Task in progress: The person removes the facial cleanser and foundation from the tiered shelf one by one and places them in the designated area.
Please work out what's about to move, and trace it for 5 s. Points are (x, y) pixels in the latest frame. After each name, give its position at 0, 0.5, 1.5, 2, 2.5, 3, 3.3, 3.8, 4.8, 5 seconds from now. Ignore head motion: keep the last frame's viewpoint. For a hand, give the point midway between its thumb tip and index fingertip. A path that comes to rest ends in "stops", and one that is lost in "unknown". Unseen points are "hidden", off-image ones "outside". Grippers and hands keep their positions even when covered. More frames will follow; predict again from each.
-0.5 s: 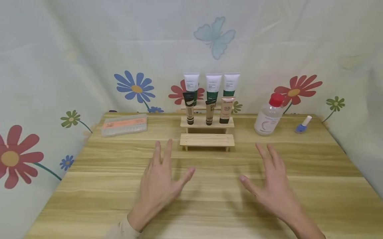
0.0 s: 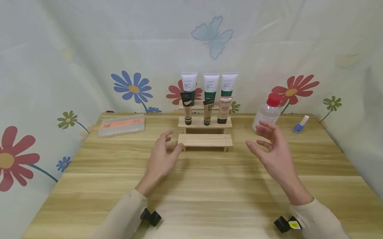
peach BB cream tube: (224, 110) (224, 110) (223, 110) (227, 109) (242, 104) (285, 105) (306, 117) (312, 131) (309, 149) (307, 151)
right hand: (248, 131) (238, 112) (222, 108) (225, 107) (238, 102) (280, 104) (300, 115) (308, 129) (305, 144) (304, 145)

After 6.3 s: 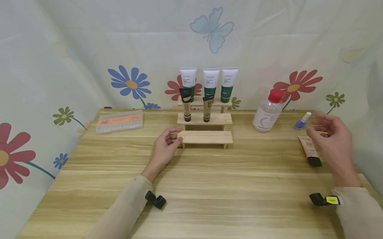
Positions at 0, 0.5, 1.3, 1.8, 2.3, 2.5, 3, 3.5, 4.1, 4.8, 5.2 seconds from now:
tan foundation tube with black cap: (208, 109) (208, 109) (208, 109) (207, 109) (208, 109) (210, 107) (226, 99) (258, 96) (282, 106) (290, 135) (285, 144)
right hand: (304, 120) (269, 102) (214, 101) (205, 108) (205, 108) (207, 106) (222, 98) (253, 94) (276, 103) (284, 132) (279, 142)

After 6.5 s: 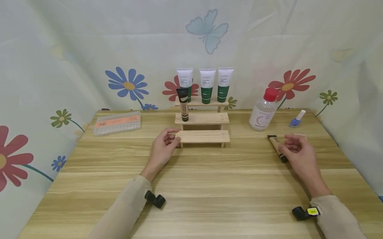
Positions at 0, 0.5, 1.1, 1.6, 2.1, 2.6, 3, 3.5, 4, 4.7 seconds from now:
black and beige foundation tube: (184, 104) (184, 104) (184, 104) (184, 104) (184, 104) (184, 104) (184, 104) (184, 104) (196, 101) (232, 101)
right hand: (276, 140) (277, 128) (253, 112) (221, 105) (192, 104) (185, 104) (181, 105) (181, 105) (192, 102) (227, 101)

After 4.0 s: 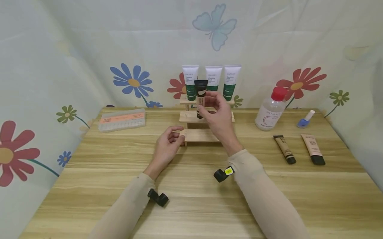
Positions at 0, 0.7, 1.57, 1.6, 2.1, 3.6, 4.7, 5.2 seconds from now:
black and beige foundation tube: (201, 99) (238, 99) (271, 111) (271, 113) (263, 133) (258, 146) stops
right hand: (197, 101) (233, 100) (264, 113) (264, 114) (258, 132) (254, 140) (244, 93) (232, 84)

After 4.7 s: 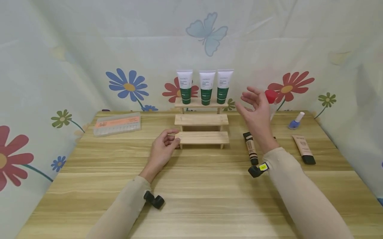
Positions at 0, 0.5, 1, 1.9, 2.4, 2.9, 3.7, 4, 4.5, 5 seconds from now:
white and green cleanser tube: (223, 86) (223, 86) (223, 86) (229, 89) (240, 93) (259, 98) (309, 116) (321, 140) (327, 169) (326, 181)
right hand: (236, 96) (225, 88) (220, 89) (225, 91) (235, 97) (254, 100) (302, 117) (313, 141) (320, 167) (321, 177)

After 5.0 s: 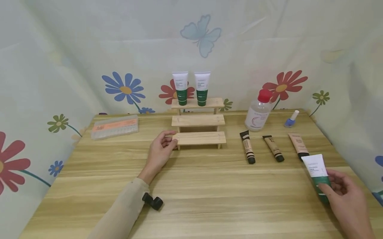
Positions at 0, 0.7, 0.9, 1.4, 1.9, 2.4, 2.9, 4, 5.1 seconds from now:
right hand: (317, 174) (317, 174) (318, 173) (325, 169) (307, 143) (260, 109) (229, 88) (199, 89) (205, 88)

